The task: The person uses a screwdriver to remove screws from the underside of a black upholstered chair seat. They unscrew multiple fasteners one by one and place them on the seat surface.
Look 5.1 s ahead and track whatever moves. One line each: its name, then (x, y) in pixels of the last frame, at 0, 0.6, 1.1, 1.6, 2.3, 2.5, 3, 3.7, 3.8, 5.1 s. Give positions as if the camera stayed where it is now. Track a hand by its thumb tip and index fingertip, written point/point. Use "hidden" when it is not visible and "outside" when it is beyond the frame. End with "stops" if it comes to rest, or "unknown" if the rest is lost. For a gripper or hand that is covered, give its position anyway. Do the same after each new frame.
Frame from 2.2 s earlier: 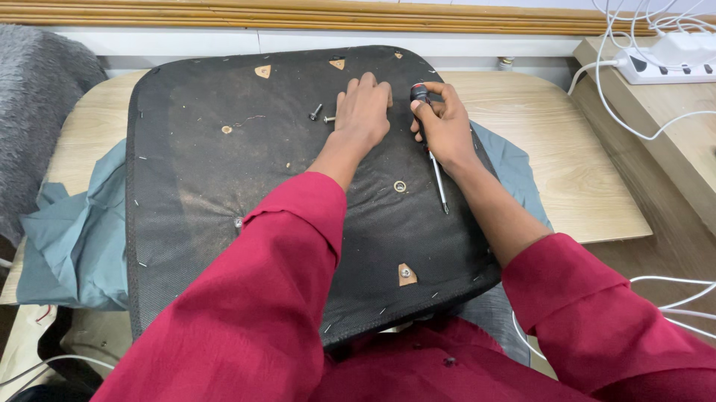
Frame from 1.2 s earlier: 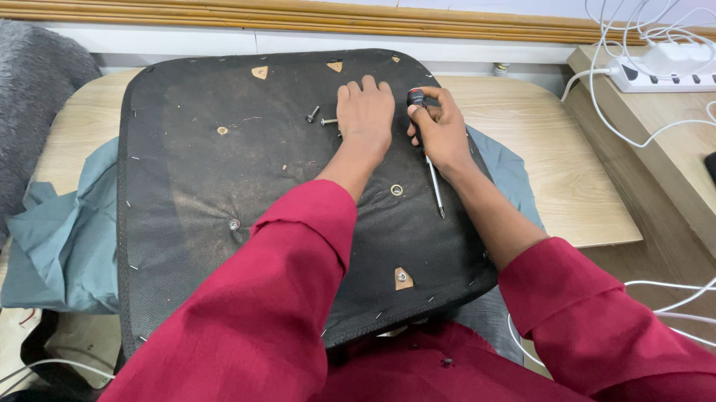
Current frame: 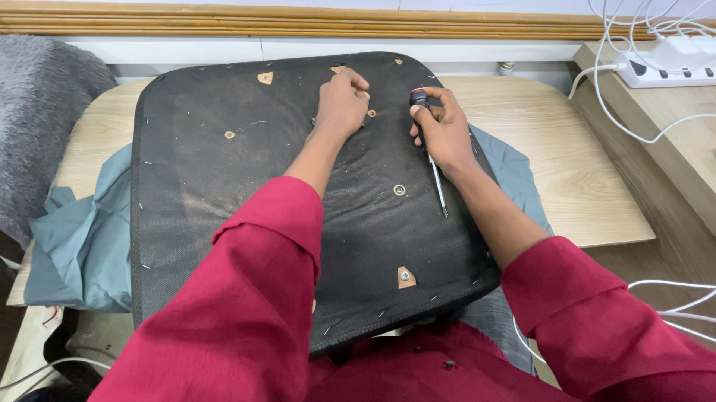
red and black screwdriver: (428, 151) (424, 153) (450, 137) (460, 115) (460, 111) (460, 110) (461, 106) (458, 106) (465, 106) (493, 97)
left hand: (360, 92)/(362, 87) (374, 120)/(361, 105) (353, 111)/(354, 110) (354, 111)/(355, 108) (345, 89)/(344, 77) (338, 75)/(323, 59) (319, 80)/(304, 67) (328, 94)/(318, 84) (328, 94)/(318, 83) (317, 102)/(318, 90)
right hand: (414, 108)/(419, 95) (412, 109)/(416, 93) (430, 104)/(442, 78) (462, 115)/(467, 98) (474, 114)/(476, 113) (465, 114)/(477, 117) (440, 107)/(456, 103) (458, 123)/(461, 118) (463, 119)/(470, 113) (468, 135)/(480, 147)

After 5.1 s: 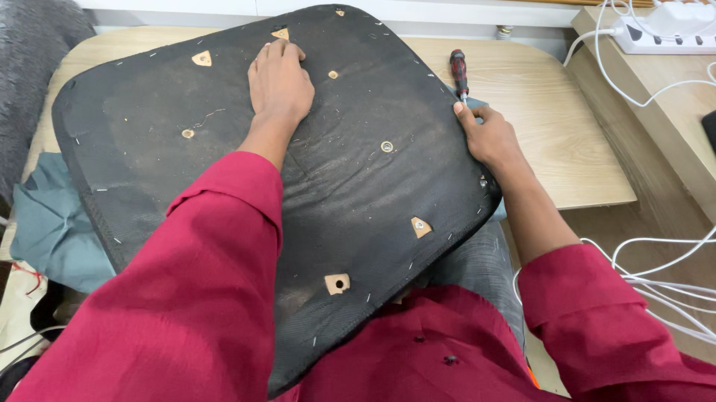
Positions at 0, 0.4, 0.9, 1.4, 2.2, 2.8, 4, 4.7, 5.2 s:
black upholstered chair seat: (280, 179) (283, 188) (279, 177) (269, 178) (282, 179) (287, 188) (279, 179) (260, 173) (276, 172)
red and black screwdriver: (461, 88) (461, 88) (461, 88) (461, 88) (461, 88) (442, 24) (451, 62) outside (438, 38)
left hand: (298, 69)/(300, 56) (281, 77)/(278, 57) (298, 78)/(284, 57) (299, 79)/(287, 62) (331, 82)/(316, 53) (332, 83)/(321, 53) (326, 78)/(321, 51) (320, 74)/(328, 50) (324, 87)/(331, 66)
right hand: (457, 106)/(470, 119) (438, 77)/(451, 82) (466, 125)/(488, 130) (444, 88)/(466, 82) (408, 48)/(441, 27) (441, 51)/(447, 34) (442, 84)/(444, 100) (412, 67)/(439, 80) (414, 84)/(429, 100)

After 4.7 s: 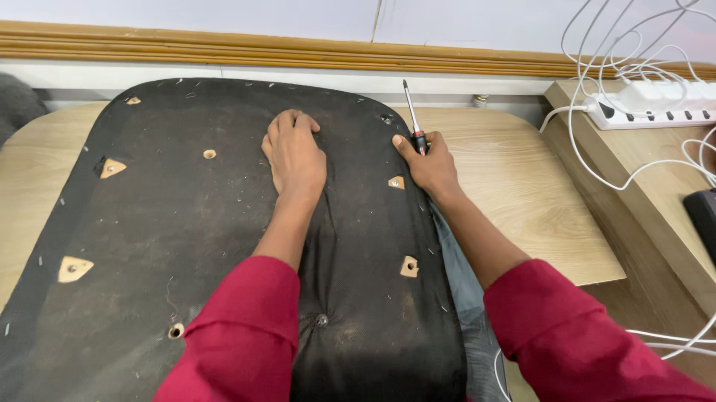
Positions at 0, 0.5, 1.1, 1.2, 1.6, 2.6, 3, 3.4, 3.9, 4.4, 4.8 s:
black upholstered chair seat: (246, 246) (263, 242) (256, 256) (241, 260) (261, 249) (269, 245) (263, 249) stops
red and black screwdriver: (418, 136) (422, 154) (430, 151) (441, 95) (423, 125) (414, 136) (401, 138) (380, 117) (347, 111) (347, 98) (341, 86)
left hand: (306, 148)/(314, 128) (310, 160)/(317, 140) (319, 158)/(316, 140) (313, 163)/(313, 148) (325, 151)/(323, 139) (343, 157)/(320, 129) (330, 159)/(322, 154) stops
right hand: (395, 140)/(420, 149) (396, 154)/(411, 166) (412, 148)/(414, 155) (417, 106)/(418, 113) (405, 137)/(414, 139) (403, 157)/(420, 144) (404, 146)/(413, 117) (393, 84)/(423, 49) (366, 68)/(385, 34) (356, 54)/(379, 24) (347, 31)/(357, 2)

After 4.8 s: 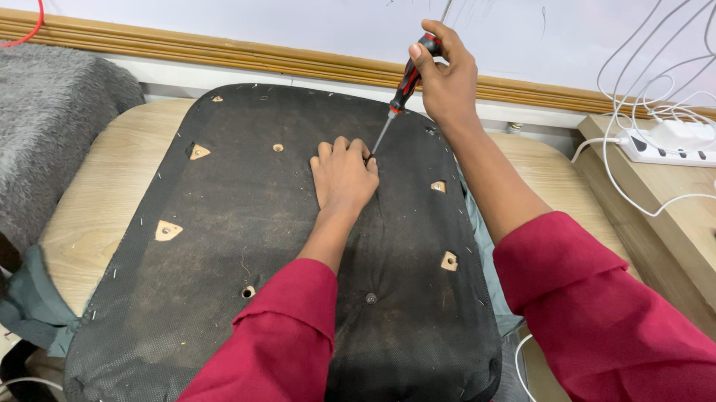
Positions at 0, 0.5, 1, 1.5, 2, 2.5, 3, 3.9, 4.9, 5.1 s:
red and black screwdriver: (403, 94) (395, 91) (405, 93) (389, 91) (400, 92) (394, 89) (386, 88) (394, 89) (388, 89) (387, 89)
right hand: (411, 46)/(423, 21) (397, 56)/(409, 18) (419, 62)/(424, 26) (385, 64)/(399, 18) (407, 60)/(415, 19) (390, 59)/(407, 17) (391, 57)/(395, 16) (399, 55)/(405, 16) (385, 62)/(401, 19) (385, 61)/(396, 14)

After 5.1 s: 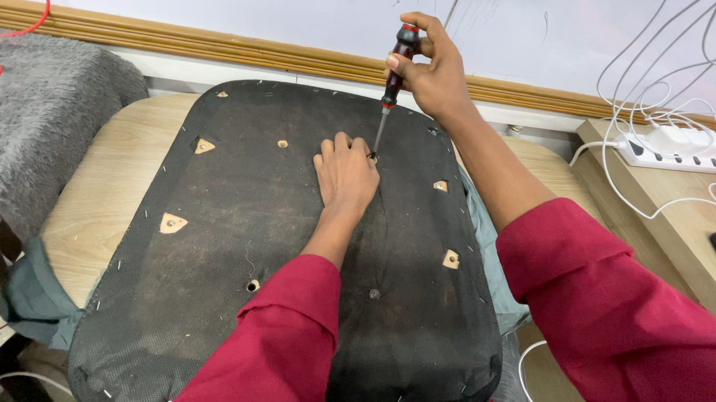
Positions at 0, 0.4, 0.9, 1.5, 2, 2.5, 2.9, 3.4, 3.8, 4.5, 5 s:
right hand: (390, 60)/(403, 14) (386, 58)/(396, 18) (397, 58)/(413, 19) (399, 63)/(409, 21) (408, 64)/(422, 21) (397, 63)/(412, 22) (396, 64)/(410, 25) (394, 64)/(403, 23) (395, 66)/(411, 26) (402, 66)/(415, 28) (398, 66)/(409, 26)

